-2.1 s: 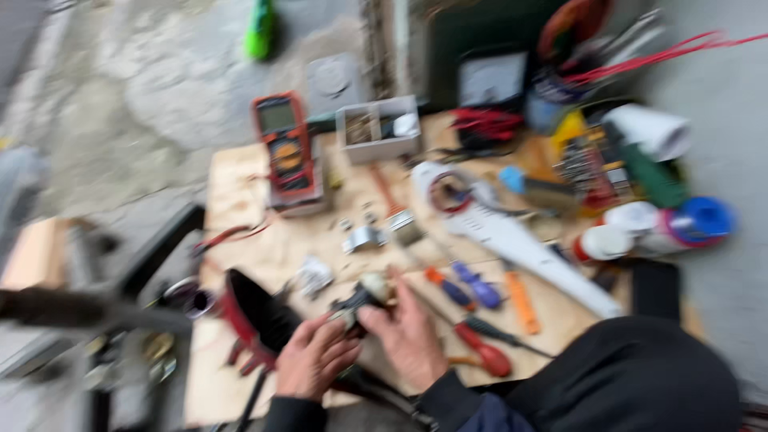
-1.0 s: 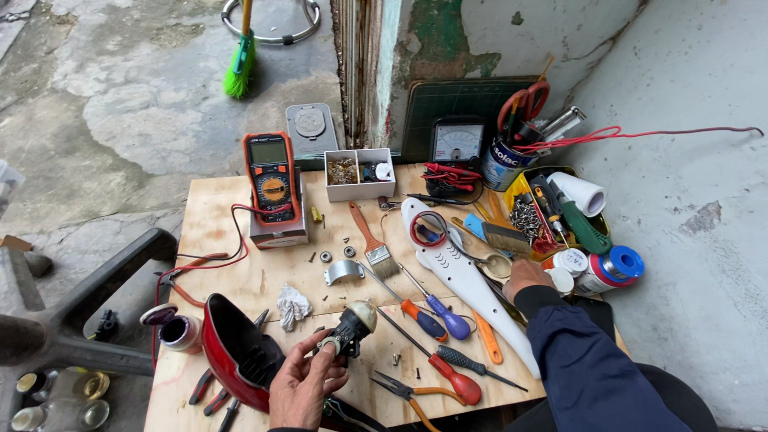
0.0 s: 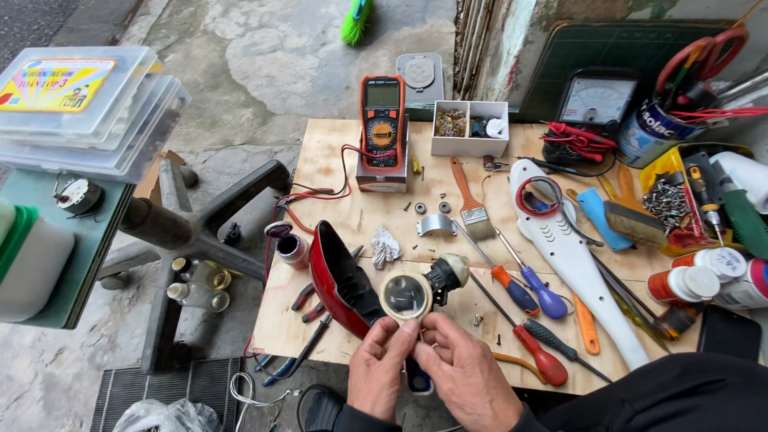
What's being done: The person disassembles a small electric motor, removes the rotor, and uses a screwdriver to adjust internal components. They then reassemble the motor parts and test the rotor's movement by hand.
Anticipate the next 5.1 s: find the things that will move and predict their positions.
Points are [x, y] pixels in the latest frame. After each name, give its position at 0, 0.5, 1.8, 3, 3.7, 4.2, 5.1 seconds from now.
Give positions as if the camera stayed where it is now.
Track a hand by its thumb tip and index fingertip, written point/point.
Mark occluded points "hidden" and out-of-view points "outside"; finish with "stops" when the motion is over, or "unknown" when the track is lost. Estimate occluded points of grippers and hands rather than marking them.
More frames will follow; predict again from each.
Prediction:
cream magnifying glass with blue handle: [407, 307] [420, 299] [414, 309] stops
left hand: [413, 325]/[416, 321] [414, 315]/[419, 325] [415, 323]/[416, 337] stops
right hand: [408, 343]/[407, 333] [460, 268]/[454, 260] [453, 272]/[449, 269] stops

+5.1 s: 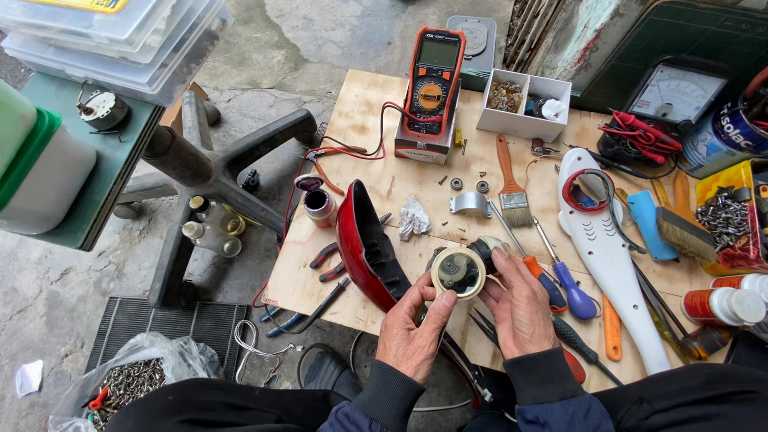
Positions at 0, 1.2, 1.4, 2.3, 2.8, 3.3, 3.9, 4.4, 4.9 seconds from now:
cream magnifying glass with blue handle: [456, 282] [460, 280] [461, 280] [465, 276] stops
left hand: [450, 296]/[449, 310] [455, 294]/[451, 309] [455, 293]/[453, 307] [462, 289]/[459, 303] stops

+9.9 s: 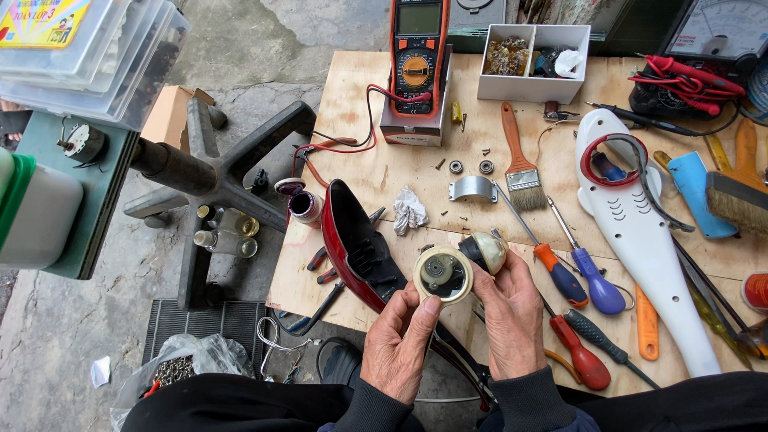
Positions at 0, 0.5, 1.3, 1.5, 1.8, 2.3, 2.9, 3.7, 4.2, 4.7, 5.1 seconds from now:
black motor assembly with cream dome head: [470, 256] [469, 256] [470, 256] [469, 255] [469, 255] [470, 255] [470, 253] [461, 257] [461, 257] [455, 254] [454, 251]
cream magnifying glass with blue handle: [440, 284] [441, 285] [441, 284] [440, 285] [441, 285] [440, 284] [441, 283] [421, 278] [580, 266] [755, 253] [700, 257]
left hand: [433, 303]/[438, 310] [434, 303]/[433, 316] [433, 302]/[438, 308] [433, 302]/[438, 308] [434, 302]/[438, 308] [432, 302]/[437, 311] [433, 301]/[436, 306] [422, 298]/[425, 282] [529, 337]/[532, 303] [452, 296]/[414, 247] [471, 275]/[430, 238]
right hand: [469, 263]/[481, 241] [470, 263]/[481, 243] [470, 262]/[482, 240] [469, 262]/[481, 242] [469, 261]/[481, 241] [469, 261]/[478, 241] [470, 259]/[483, 238] [506, 275]/[528, 256] unknown

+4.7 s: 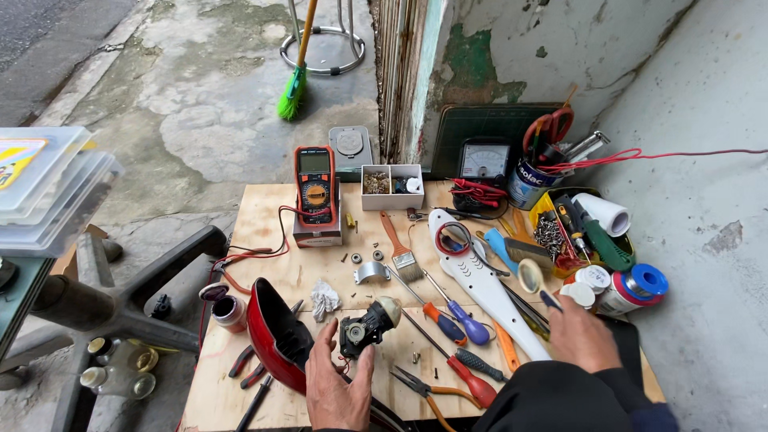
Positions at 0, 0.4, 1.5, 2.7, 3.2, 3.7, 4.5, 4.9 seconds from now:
black motor assembly with cream dome head: [366, 328] [365, 329] [367, 338] [375, 339] [372, 345] [367, 347] stops
cream magnifying glass with blue handle: [535, 283] [520, 297] [525, 303] stops
orange and dark blue screwdriver: [433, 313] [433, 313] [491, 267] [385, 313] [398, 359] [398, 371] stops
left hand: [368, 351]/[334, 320] [380, 338]/[345, 316] [389, 347]/[333, 322] [346, 347]/[345, 323] [353, 363]/[345, 327] [352, 356]/[343, 325] stops
right hand: [554, 310]/[561, 314] [531, 330]/[541, 304] [503, 276]/[503, 252] [363, 335]/[369, 293] [374, 375]/[373, 333] [370, 375]/[377, 334] stops

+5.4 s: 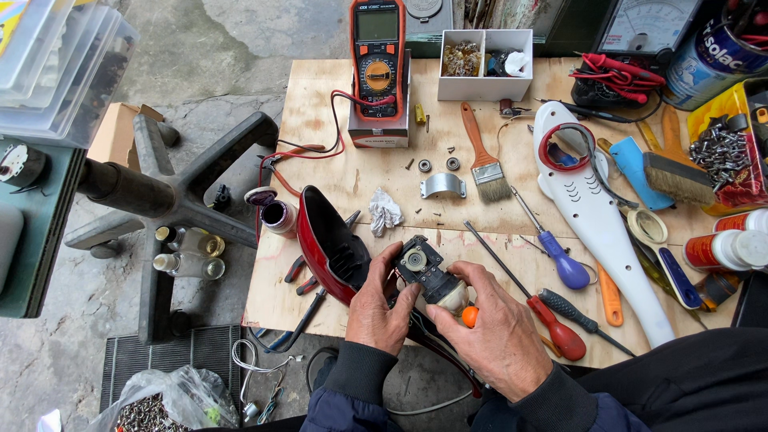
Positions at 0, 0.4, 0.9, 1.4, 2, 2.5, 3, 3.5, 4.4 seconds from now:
orange and dark blue screwdriver: [470, 317] [471, 317] [471, 316] [471, 316] [470, 316] [470, 314] [479, 304] [556, 277] [424, 258]
left hand: [413, 285]/[401, 245] [408, 271]/[411, 250] [413, 260]/[410, 254] stops
right hand: [433, 312]/[450, 269] [434, 312]/[451, 269] [435, 311]/[452, 268] [436, 311]/[452, 267] [437, 311]/[452, 267] [432, 308]/[448, 266] [441, 307]/[456, 255] [545, 193]/[558, 181] [423, 190]/[436, 209]

